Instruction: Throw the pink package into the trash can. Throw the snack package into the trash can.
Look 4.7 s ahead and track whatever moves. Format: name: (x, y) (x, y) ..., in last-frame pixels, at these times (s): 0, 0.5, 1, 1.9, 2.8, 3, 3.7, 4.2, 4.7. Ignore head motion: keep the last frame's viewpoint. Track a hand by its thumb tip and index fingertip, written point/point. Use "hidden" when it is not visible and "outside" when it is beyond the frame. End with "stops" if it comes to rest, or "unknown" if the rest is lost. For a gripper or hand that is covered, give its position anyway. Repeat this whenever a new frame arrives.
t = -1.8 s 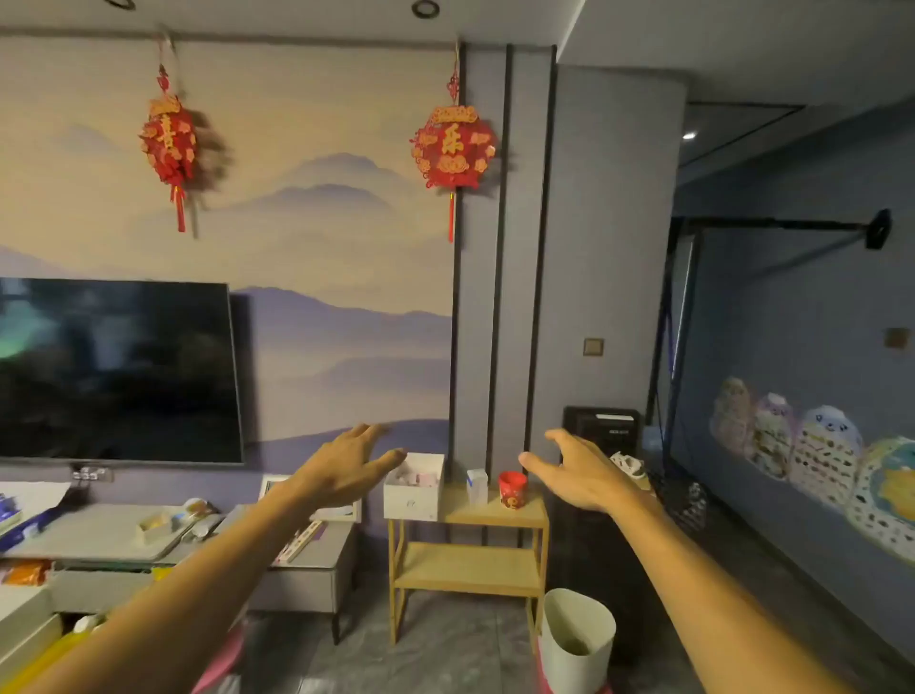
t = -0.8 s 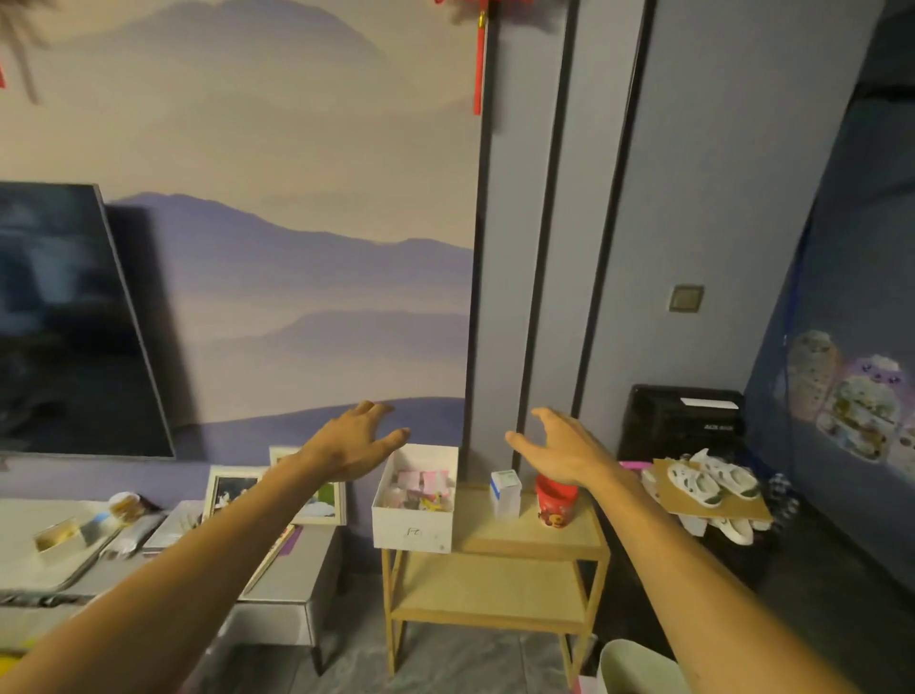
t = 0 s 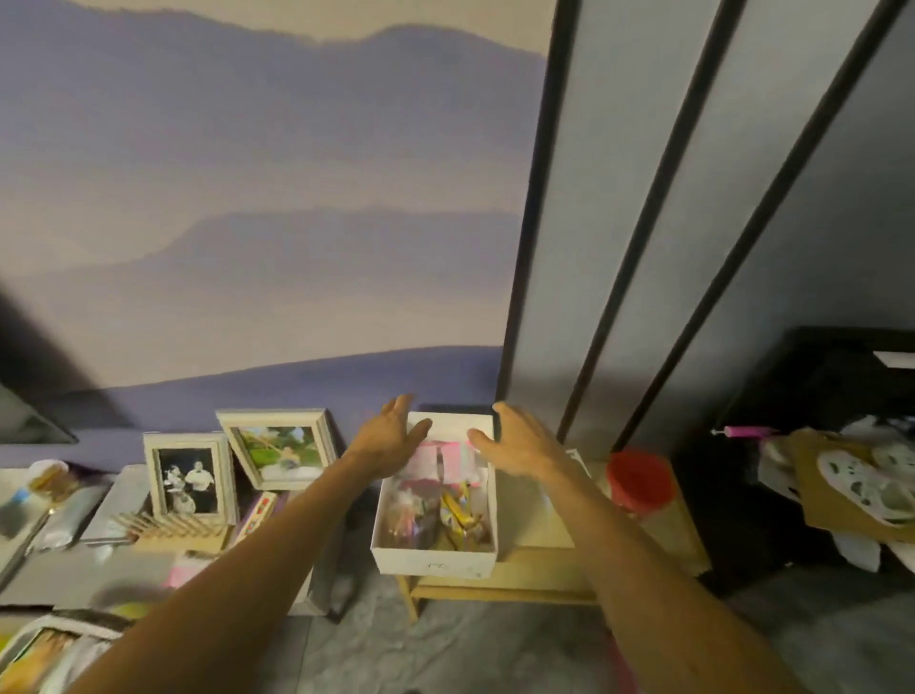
pink package: (423, 462) (426, 454) (424, 436) (574, 328) outside outside outside outside hidden
pink package: (457, 462) (452, 454) (453, 437) (653, 360) outside outside outside outside hidden
left hand: (428, 420)/(409, 396) (448, 460)/(422, 444) (440, 446)/(427, 429) (573, 367)/(570, 319) outside outside/(804, 690) (777, 693)/(771, 654) outside outside
right hand: (467, 428)/(493, 407) (445, 457)/(468, 437) (443, 448)/(464, 426) (623, 379)/(658, 355) outside outside outside outside outside

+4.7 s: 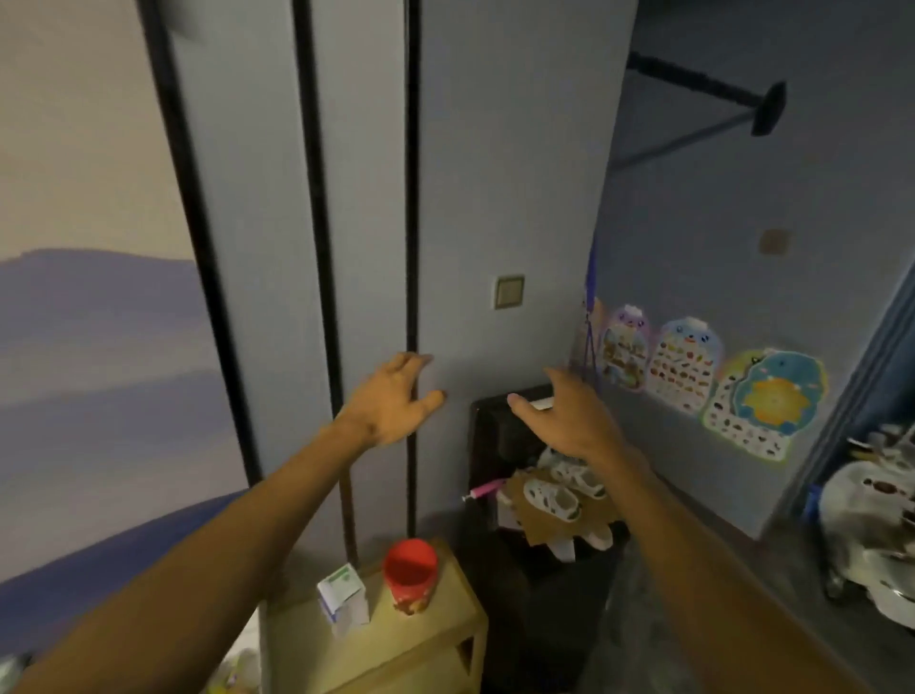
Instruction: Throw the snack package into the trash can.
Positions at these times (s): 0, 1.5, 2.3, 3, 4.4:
clear snack packages: hidden outside (154, 658) (164, 441) (590, 640)
yellow snack packages: hidden outside (216, 643) (260, 420) (633, 689)
left hand: (446, 388)/(429, 356) outside (172, 670)/(160, 658) (176, 451)/(166, 415) (589, 663)/(594, 624)
right hand: (506, 392)/(534, 369) outside/(223, 687) (202, 667)/(215, 625) (248, 441)/(269, 395) outside/(645, 678)

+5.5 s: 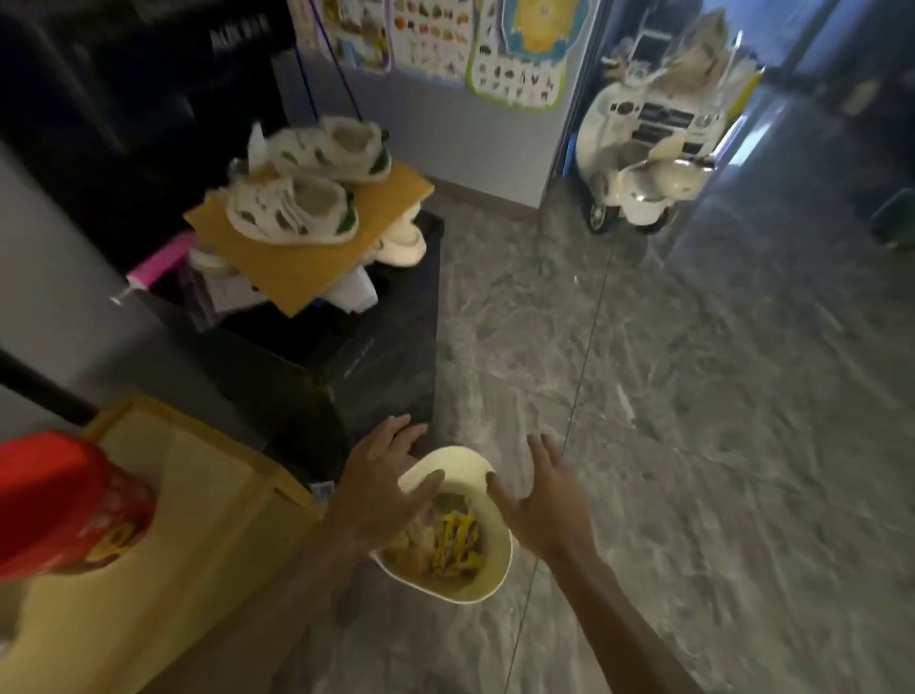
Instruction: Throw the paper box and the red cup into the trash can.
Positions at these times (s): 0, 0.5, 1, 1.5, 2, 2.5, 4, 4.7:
small white paper box: outside outside outside outside outside outside (414, 477) (411, 535)
red cup: (64, 507) (64, 507) (64, 507) (64, 507) (64, 507) (32, 513) (501, 454) (455, 552)

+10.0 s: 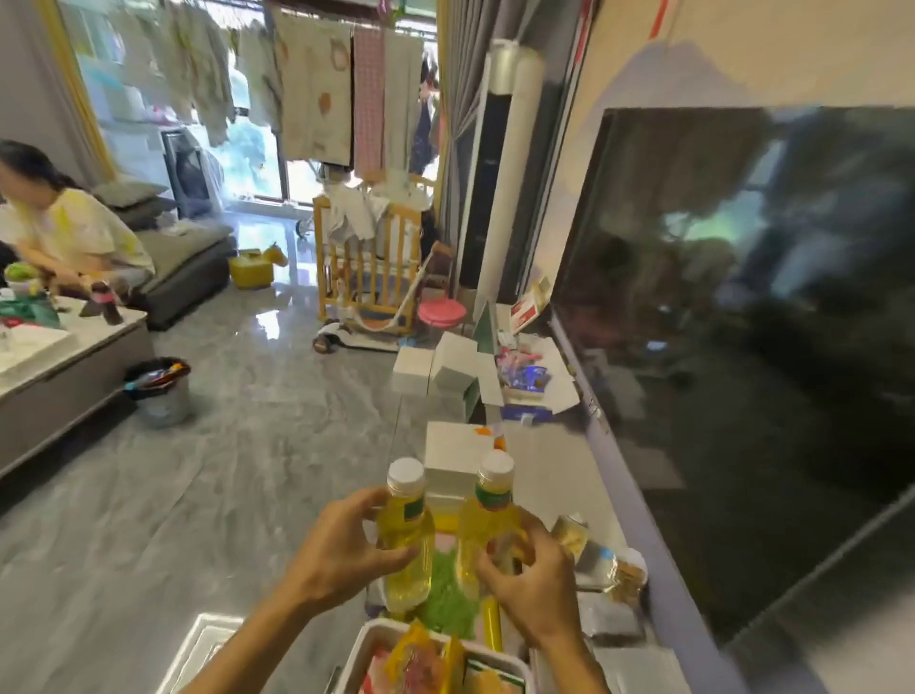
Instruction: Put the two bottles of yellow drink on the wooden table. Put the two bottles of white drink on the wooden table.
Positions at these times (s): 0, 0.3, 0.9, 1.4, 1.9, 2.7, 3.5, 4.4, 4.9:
bottle of yellow drink: (405, 541) (512, 532) hidden hidden hidden hidden hidden hidden hidden
bottle of yellow drink: (489, 529) (664, 589) hidden hidden hidden hidden hidden hidden hidden
left hand: (416, 555)/(409, 504) (523, 570)/(535, 498) unknown
right hand: (474, 555)/(496, 518) (619, 608)/(661, 593) unknown

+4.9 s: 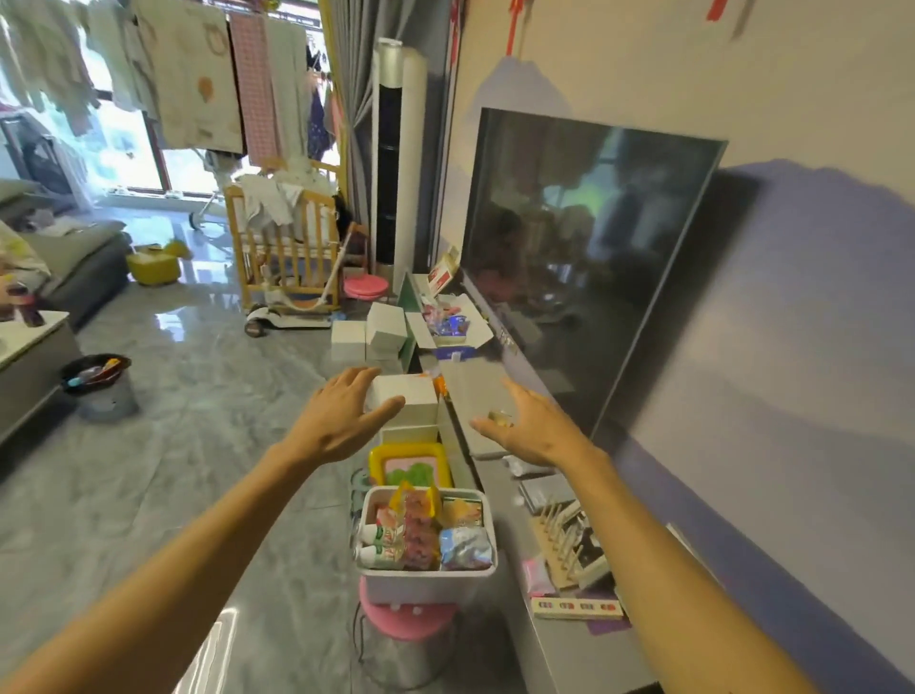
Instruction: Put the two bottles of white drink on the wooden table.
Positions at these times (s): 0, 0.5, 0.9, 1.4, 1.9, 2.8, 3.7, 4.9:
bottle of white drink: (377, 555) (377, 555) (377, 555) (371, 553) (348, 450) (596, 321) outside outside
bottle of white drink: (379, 535) (379, 535) (379, 535) (372, 538) (381, 432) (660, 347) hidden outside
left hand: (406, 395)/(381, 367) (361, 454)/(327, 465) (380, 537)/(354, 557) (383, 542)/(356, 550) (365, 455)/(343, 443) (611, 333)/(615, 295) unknown
right hand: (469, 415)/(501, 376) (384, 447)/(387, 427) (370, 529)/(371, 518) (372, 545)/(370, 532) (376, 443)/(380, 430) (634, 338)/(671, 326) unknown

